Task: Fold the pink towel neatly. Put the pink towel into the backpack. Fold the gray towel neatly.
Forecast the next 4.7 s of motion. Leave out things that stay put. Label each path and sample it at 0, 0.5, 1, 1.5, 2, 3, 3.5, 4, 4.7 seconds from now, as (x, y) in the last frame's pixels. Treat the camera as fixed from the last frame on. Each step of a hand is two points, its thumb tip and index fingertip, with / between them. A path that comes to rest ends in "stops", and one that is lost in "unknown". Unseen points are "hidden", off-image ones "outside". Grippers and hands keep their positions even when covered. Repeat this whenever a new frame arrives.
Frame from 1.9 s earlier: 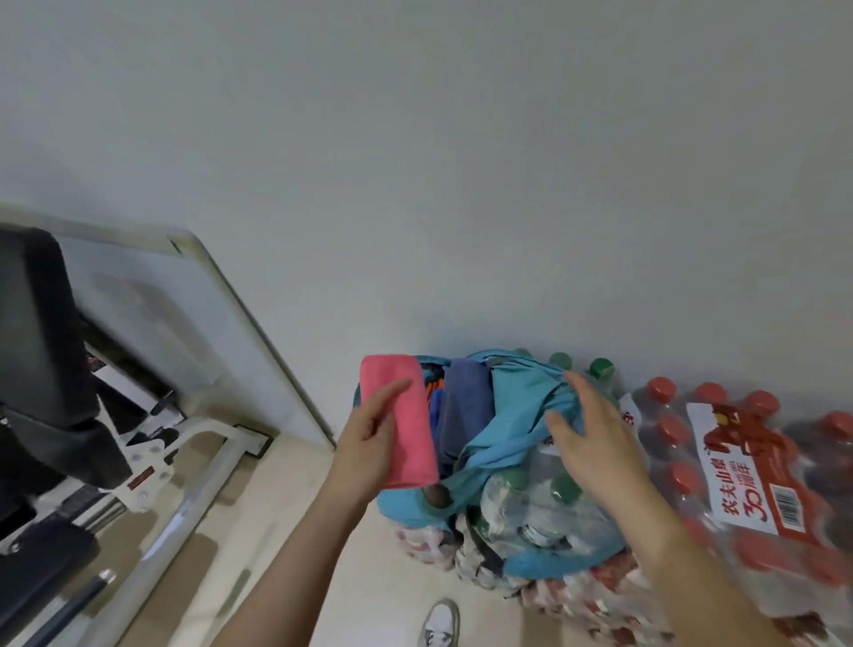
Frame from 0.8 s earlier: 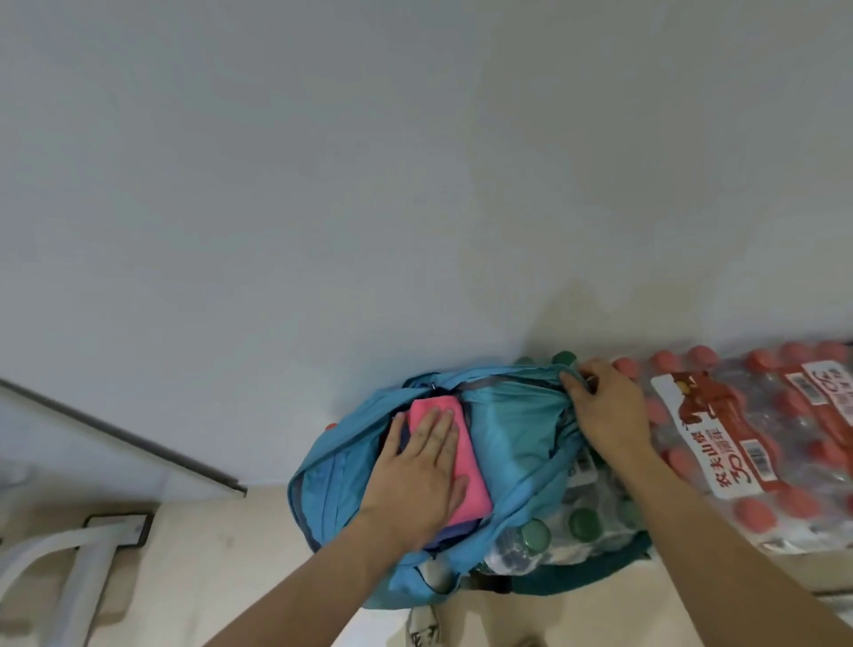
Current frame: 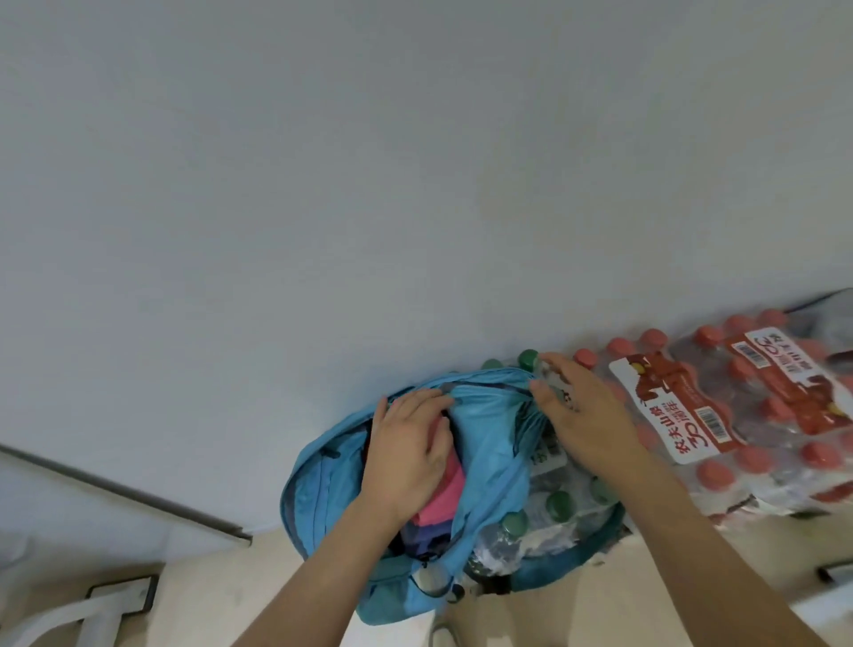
pink towel: (444, 480) (422, 448) stops
teal backpack: (420, 487) (502, 469) stops
gray towel: (826, 320) (826, 320) (826, 320) (826, 320) outside outside (848, 359) (708, 414) (802, 397)
left hand: (442, 420)/(456, 396) (656, 473)/(698, 476) outside outside outside outside outside (624, 355)/(632, 352) (792, 436)/(736, 442)
right hand: (531, 379)/(539, 352) (798, 492)/(776, 474) outside outside outside outside outside (850, 298)/(844, 311) (775, 242)/(772, 242)

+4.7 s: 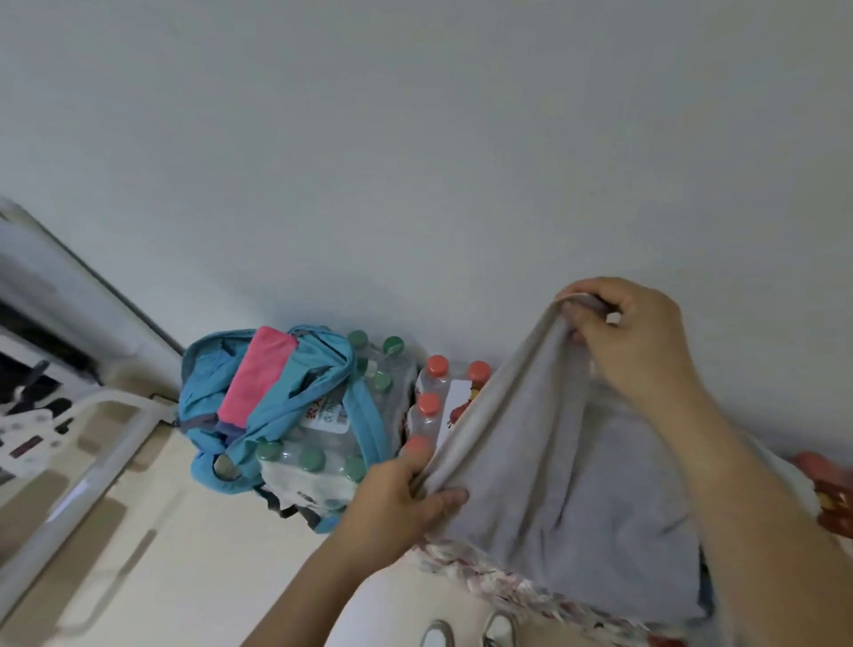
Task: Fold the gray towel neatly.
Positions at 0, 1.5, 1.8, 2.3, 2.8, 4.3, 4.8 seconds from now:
gray towel: (586, 494) (477, 447) (477, 447) (527, 456) (606, 472) (762, 538) (763, 551)
left hand: (467, 493)/(446, 481) (331, 510)/(369, 465) (430, 481)/(458, 470) (670, 595)/(671, 552) (691, 471)/(711, 488) outside/(844, 420) outside
right hand: (566, 303)/(553, 299) (455, 475)/(462, 431) (620, 517)/(655, 494) (705, 581)/(703, 594) (788, 524)/(786, 534) outside outside

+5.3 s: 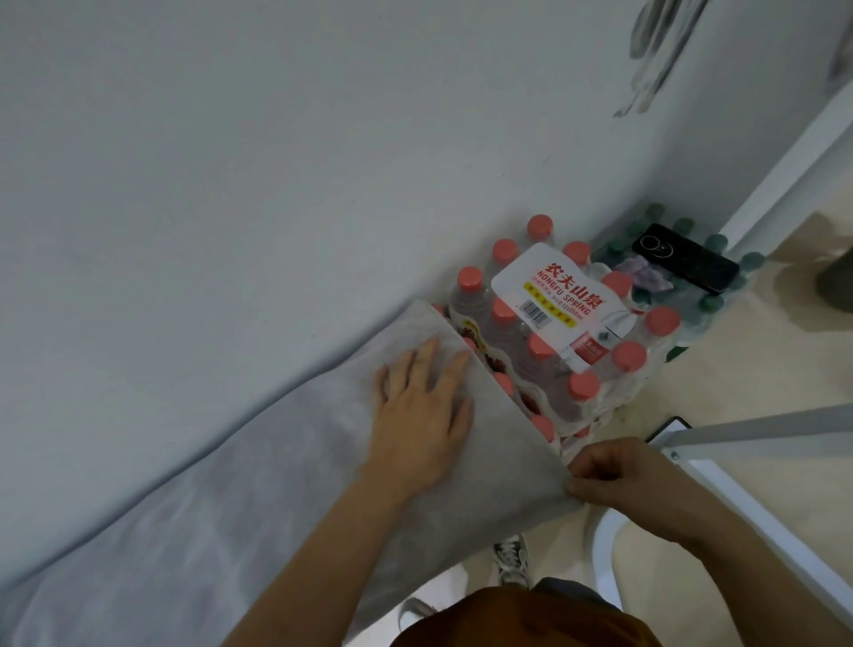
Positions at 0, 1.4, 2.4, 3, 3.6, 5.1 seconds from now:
gray towel: (287, 514) (222, 596) outside outside outside outside
left hand: (467, 400)/(462, 354) (426, 521)/(452, 487) outside outside outside outside
right hand: (563, 486)/(572, 500) (414, 318)/(406, 316) outside outside outside outside/(54, 616)

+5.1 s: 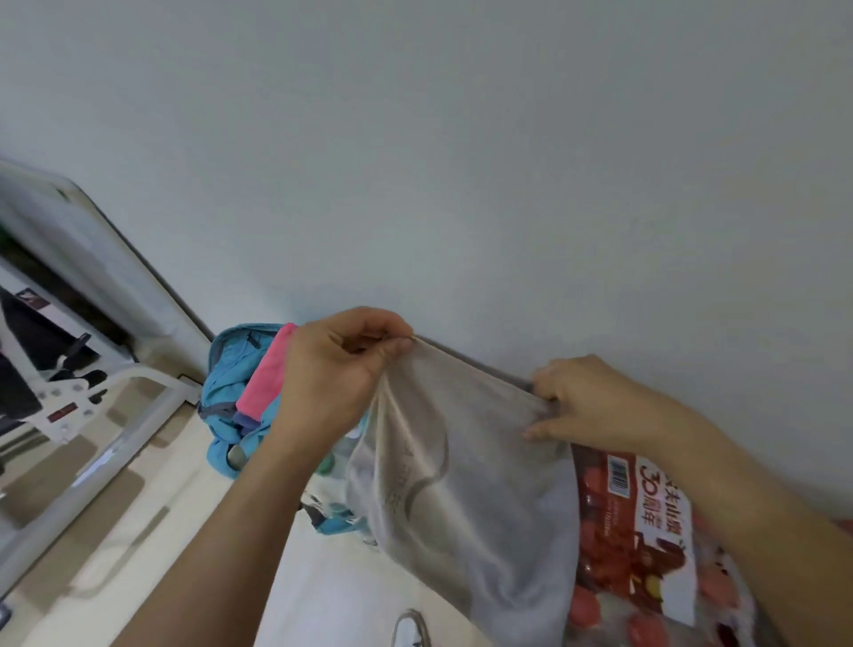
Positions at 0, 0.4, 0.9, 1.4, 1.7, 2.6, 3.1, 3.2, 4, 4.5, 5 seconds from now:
gray towel: (473, 480) (537, 501) outside (574, 538) (534, 520) (498, 469) (515, 525) (515, 525) (539, 540) (563, 524) (556, 520)
left hand: (404, 342)/(410, 334) (333, 344)/(335, 334) (588, 557)/outside (469, 601)/(487, 594) (413, 556)/(421, 540) (383, 510)/(395, 486) (378, 571)/(400, 544) (367, 562)/(393, 538) (650, 462)/(660, 472) (689, 461)/(718, 439) (686, 605)/(706, 546)
right hand: (513, 437)/(541, 424) (697, 411)/(717, 415) outside (534, 343)/(524, 339) (475, 350)/(471, 349) (594, 610)/(590, 545) outside/(656, 643) outside outside outside outside

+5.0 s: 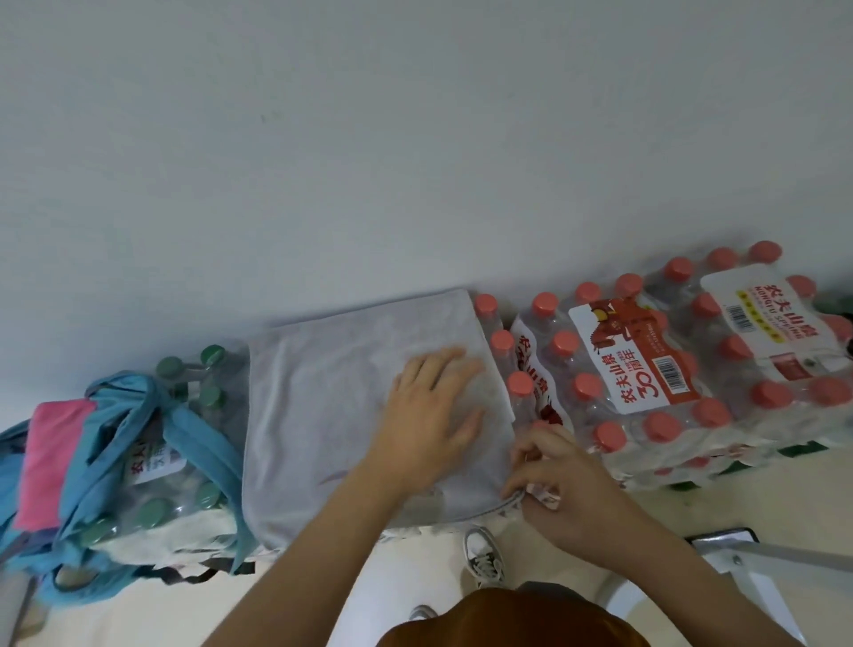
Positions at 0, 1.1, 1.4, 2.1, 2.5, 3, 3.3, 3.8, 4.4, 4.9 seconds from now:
gray towel: (373, 414) (376, 415) (375, 425) (375, 455) (385, 405) (384, 394) (388, 390) (387, 392) (389, 386) (266, 407)
left hand: (482, 410)/(481, 360) (351, 542)/(377, 503) (299, 569)/(330, 542) (246, 557)/(261, 561) (243, 385)/(261, 397) (247, 376)/(259, 386) (254, 368)/(262, 380) (263, 373)/(245, 356) (270, 424)/(274, 382) (171, 466)/(151, 386)
right hand: (518, 499)/(500, 501) (469, 533)/(432, 492) (509, 504)/(491, 492) (545, 473)/(539, 481) (483, 313)/(479, 316) (477, 319)/(477, 319) (476, 318)/(476, 318) (455, 325)/(458, 319) (460, 315)/(462, 298) (225, 423)/(236, 362)

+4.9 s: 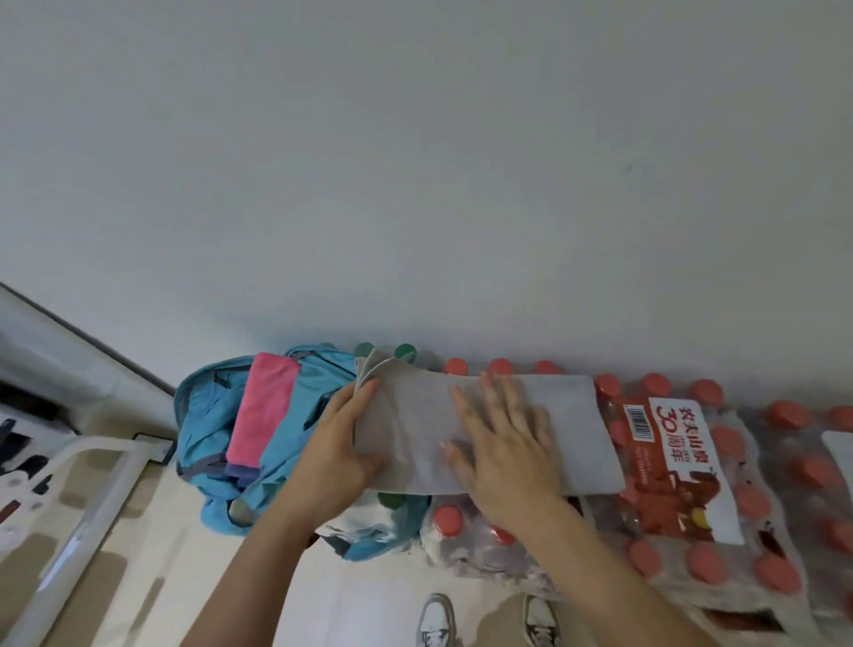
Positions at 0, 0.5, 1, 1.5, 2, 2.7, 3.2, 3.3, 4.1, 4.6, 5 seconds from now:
gray towel: (480, 434) (413, 432) (438, 430) (449, 437) (482, 453) (486, 504) (488, 500) (488, 499) (522, 354) (485, 408) (486, 412)
left hand: (381, 459)/(380, 376) (328, 453)/(308, 362) (357, 453)/(370, 379) (377, 383)/(394, 379) (515, 395)/(507, 381) (489, 420)/(480, 419) (479, 421)/(478, 400) (473, 420)/(474, 401) (460, 375)/(504, 339) (504, 471)/(520, 417) (477, 505)/(511, 475)
right hand: (445, 438)/(458, 377) (382, 447)/(395, 407) (364, 452)/(375, 386) (404, 440)/(391, 425) (534, 452)/(532, 448) (532, 441)/(537, 442) (531, 435)/(550, 424) (532, 438)/(550, 424) (564, 387)/(558, 371) (540, 460)/(545, 442) (538, 445)/(552, 425)

